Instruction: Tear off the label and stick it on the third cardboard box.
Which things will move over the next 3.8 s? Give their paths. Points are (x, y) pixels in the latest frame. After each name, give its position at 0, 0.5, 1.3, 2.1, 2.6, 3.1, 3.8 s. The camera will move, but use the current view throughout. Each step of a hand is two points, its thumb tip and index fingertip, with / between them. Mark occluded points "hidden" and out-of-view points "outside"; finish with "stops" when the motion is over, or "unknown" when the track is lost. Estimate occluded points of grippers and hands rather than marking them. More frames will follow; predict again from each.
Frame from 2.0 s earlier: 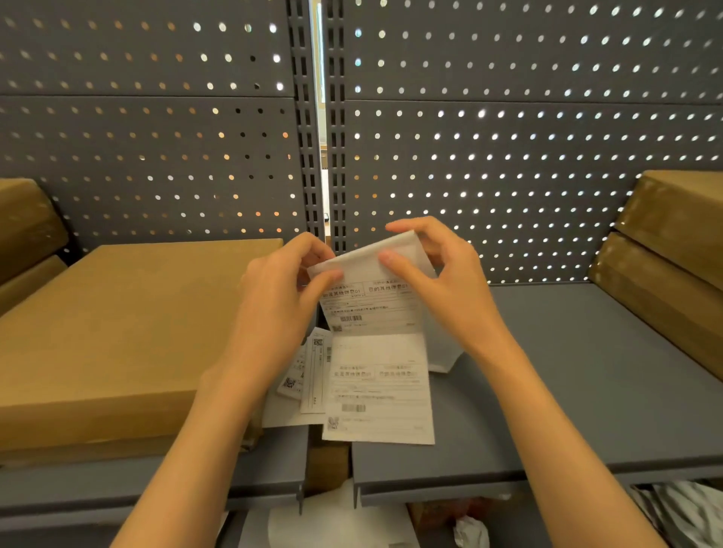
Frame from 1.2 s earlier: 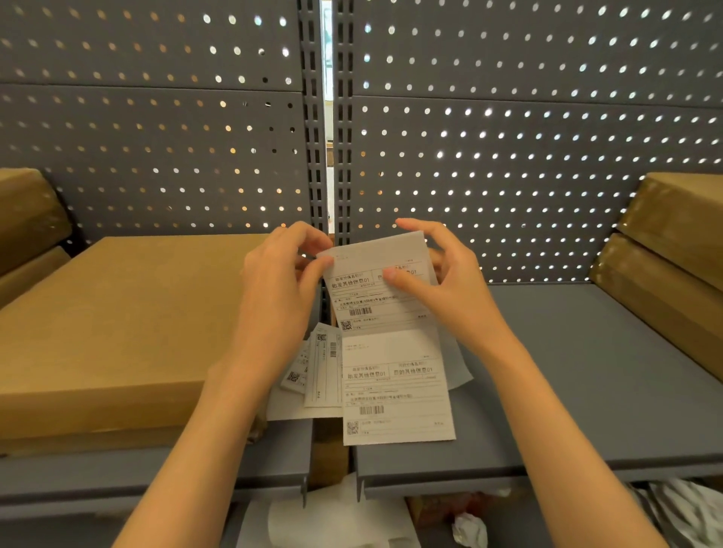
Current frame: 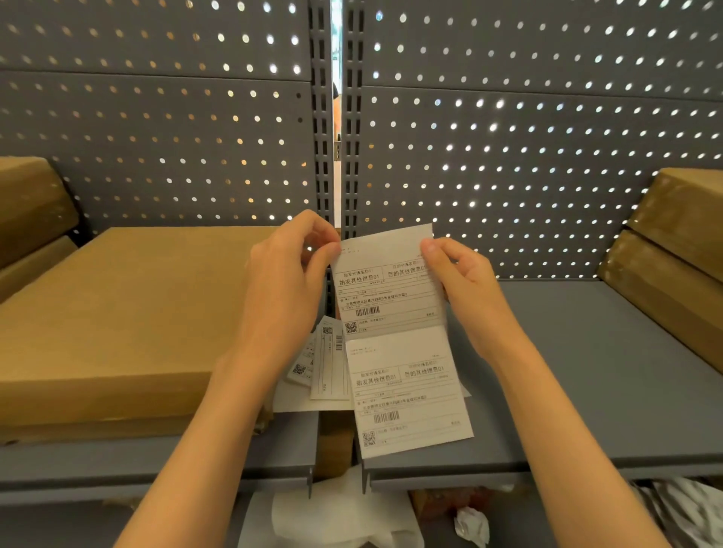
white shipping label: (387, 281) (389, 285) (374, 294) (367, 253) (344, 239) (325, 235) (332, 249)
white label backing strip: (456, 367) (475, 374) (464, 353) (469, 354) (456, 355) (449, 354) (451, 342)
white shipping label: (409, 390) (408, 398) (375, 409) (381, 352) (363, 326) (354, 324) (353, 355)
left hand: (336, 237)/(341, 244) (336, 239)/(339, 242) (323, 239)/(329, 243) (298, 219)/(300, 222) (263, 207)/(263, 204) (249, 200)/(248, 197) (282, 204)/(275, 194)
right hand: (425, 244)/(401, 256) (419, 245)/(412, 266) (437, 251)/(435, 287) (450, 276)/(466, 311) (449, 283)/(454, 316) (452, 287)/(458, 319) (461, 272)/(457, 257)

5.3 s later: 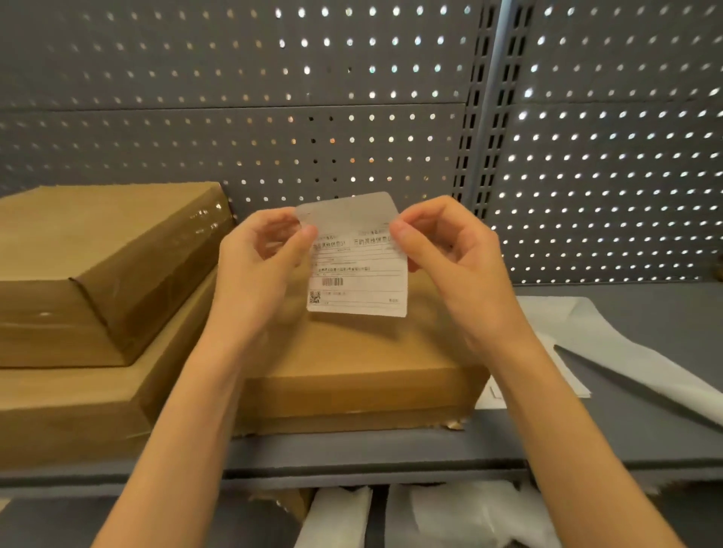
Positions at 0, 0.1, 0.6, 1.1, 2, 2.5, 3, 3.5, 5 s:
white shipping label: (355, 255) (351, 247) (352, 244) (341, 277) (342, 289) (343, 289) (343, 295) (339, 305) (336, 289)
left hand: (308, 222)/(308, 208) (301, 218)/(299, 201) (300, 219)/(285, 203) (296, 246)/(276, 245) (303, 261)/(284, 260) (307, 262)/(291, 261) (308, 267)/(285, 264) (333, 253)/(347, 248) (304, 294)/(309, 258)
right hand: (390, 227)/(392, 229) (382, 224)/(384, 225) (393, 218)/(391, 218) (378, 255)/(384, 242) (385, 262)/(374, 265) (388, 266)/(381, 279) (385, 265)/(382, 279) (337, 243)/(332, 264) (361, 293)/(368, 266)

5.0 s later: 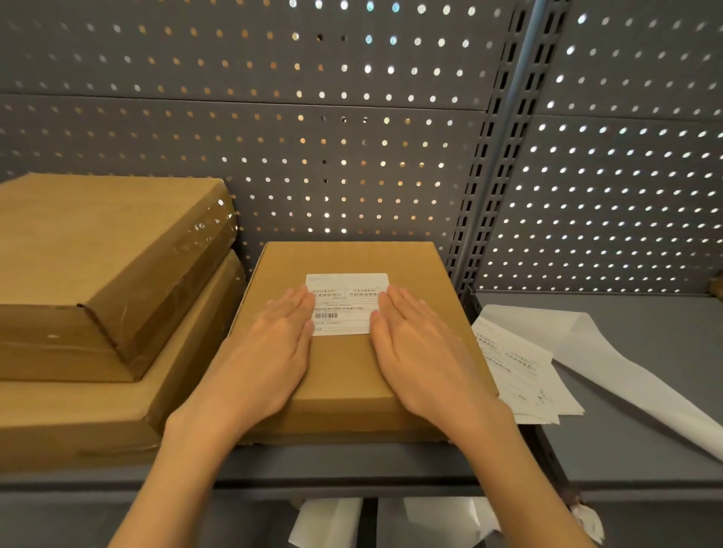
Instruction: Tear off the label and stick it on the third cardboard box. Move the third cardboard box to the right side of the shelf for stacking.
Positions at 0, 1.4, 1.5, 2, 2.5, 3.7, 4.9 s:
white shipping label: (345, 303) (350, 307) (350, 307) (350, 307) (350, 307) (444, 245) outside
flat brown cardboard box: (345, 345) (345, 345) (345, 345) (345, 345) (351, 339) (441, 264) outside
left hand: (313, 309)/(317, 269) (308, 358)/(305, 304) (303, 361)/(303, 306) (301, 351)/(290, 319) (264, 332)/(235, 313) (331, 289)/(293, 240) outside
right hand: (372, 312)/(377, 279) (400, 351)/(398, 329) (401, 350)/(399, 328) (406, 332)/(405, 294) (434, 338)/(467, 296) (551, 331)/(624, 263) outside

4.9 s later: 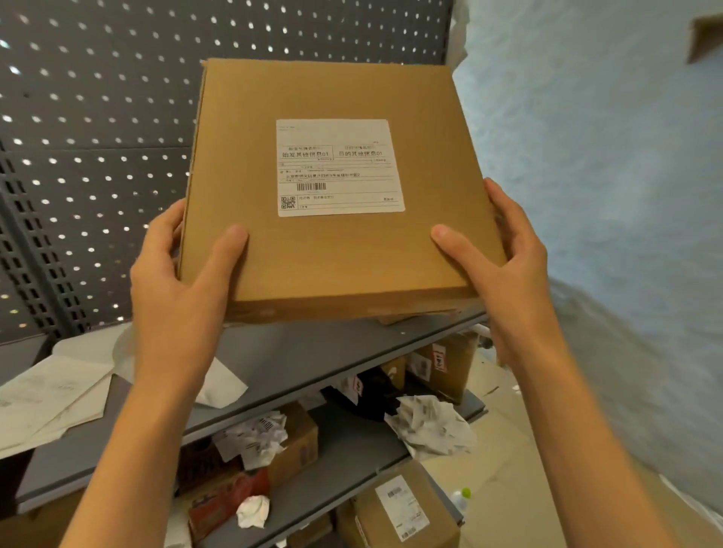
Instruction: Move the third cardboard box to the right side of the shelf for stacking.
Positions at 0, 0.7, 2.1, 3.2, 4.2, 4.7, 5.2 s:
white shipping label: (338, 166) (429, 90) (451, 127) (455, 133) (498, 142) hidden hidden
flat brown cardboard box: (339, 190) (400, 122) (385, 190) (373, 193) (371, 173) stops
left hand: (236, 222)/(201, 188) (367, 130)/(343, 101) (424, 136)/(383, 145) (422, 134)/(381, 124) (414, 231)/(381, 229) outside unknown
right hand: (437, 224)/(486, 173) (497, 134)/(509, 108) (491, 143)/(478, 146) (491, 137)/(488, 130) (462, 217)/(450, 195) (141, 309)/(130, 270) unknown

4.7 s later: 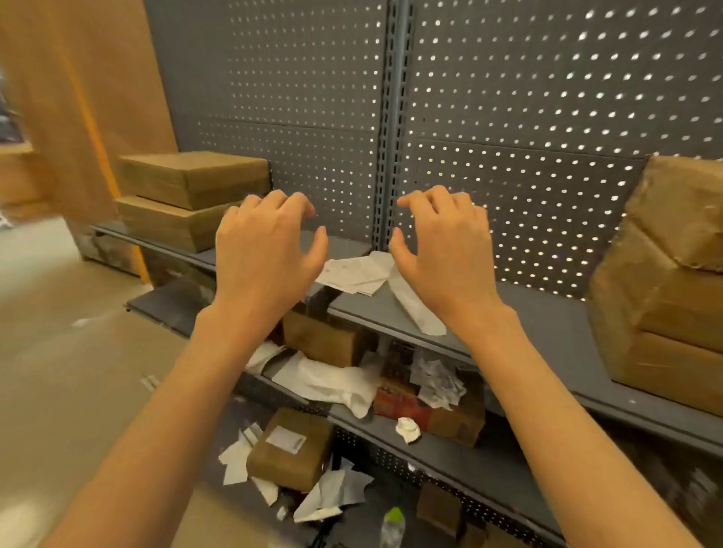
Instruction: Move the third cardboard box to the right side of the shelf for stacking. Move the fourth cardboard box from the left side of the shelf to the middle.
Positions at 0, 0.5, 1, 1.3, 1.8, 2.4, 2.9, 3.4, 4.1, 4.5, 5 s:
flat brown cardboard box: (194, 177) (194, 177) (194, 177) (194, 177) (194, 177) (215, 189) (211, 187) (201, 168) (243, 167) (276, 197) (269, 226)
left hand: (325, 223)/(309, 213) (124, 203)/(113, 197) (75, 175)/(68, 171) (60, 162)/(55, 158) (99, 146)/(99, 144) (135, 151)/(143, 152) (133, 151)/(148, 160) (127, 144)/(140, 148) (172, 146)/(187, 148) (208, 176)/(222, 179) (204, 198)/(225, 204)
right hand: (402, 229)/(409, 208) (201, 212)/(210, 197) (131, 176)/(139, 165) (106, 163)/(116, 157) (132, 155)/(140, 147) (177, 158)/(217, 154) (177, 161)/(215, 171) (172, 156)/(198, 158) (226, 156)/(255, 159) (281, 188)/(306, 189) (282, 219)/(312, 217)

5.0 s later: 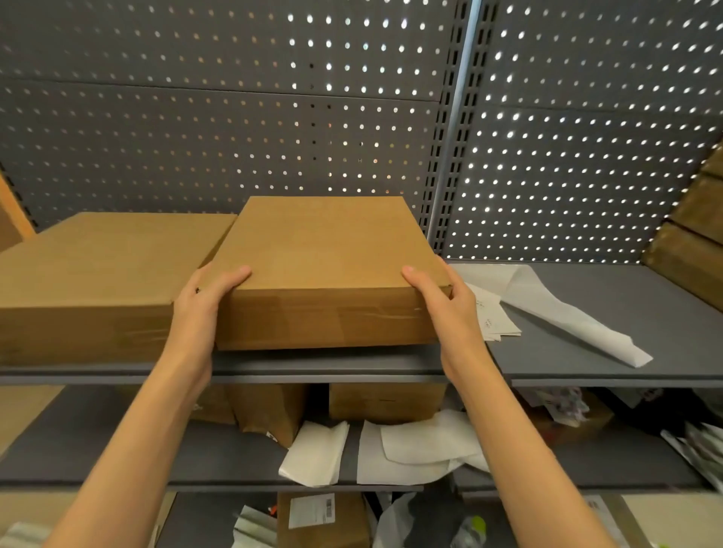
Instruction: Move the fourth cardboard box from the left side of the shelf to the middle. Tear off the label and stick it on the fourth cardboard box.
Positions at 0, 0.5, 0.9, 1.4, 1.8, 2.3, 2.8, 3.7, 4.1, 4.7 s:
white label backing strip: (556, 311) (556, 311) (556, 311) (556, 311) (556, 311) (556, 311) (556, 311) (586, 306) (581, 312) (586, 313)
flat brown cardboard box: (328, 271) (318, 282) (313, 283) (313, 284) (315, 277) stops
white shipping label: (491, 313) (491, 313) (491, 313) (491, 313) (491, 313) (491, 313) (465, 304) (482, 294) stops
left hand: (245, 260)/(235, 253) (236, 277)/(226, 263) (232, 277)/(226, 264) (243, 273)/(228, 237) (332, 252)/(330, 231) (438, 237)/(428, 220) (465, 250)/(451, 233) (472, 260)/(464, 233) (461, 246)/(457, 243) (466, 245)/(462, 239)
right hand: (407, 263)/(427, 246) (393, 278)/(416, 260) (388, 279)/(411, 263) (391, 276)/(417, 258) (458, 267)/(468, 247) (451, 286)/(455, 257) (460, 294)/(459, 267) (488, 260)/(481, 243) (474, 263)/(473, 238) (477, 256)/(471, 251)

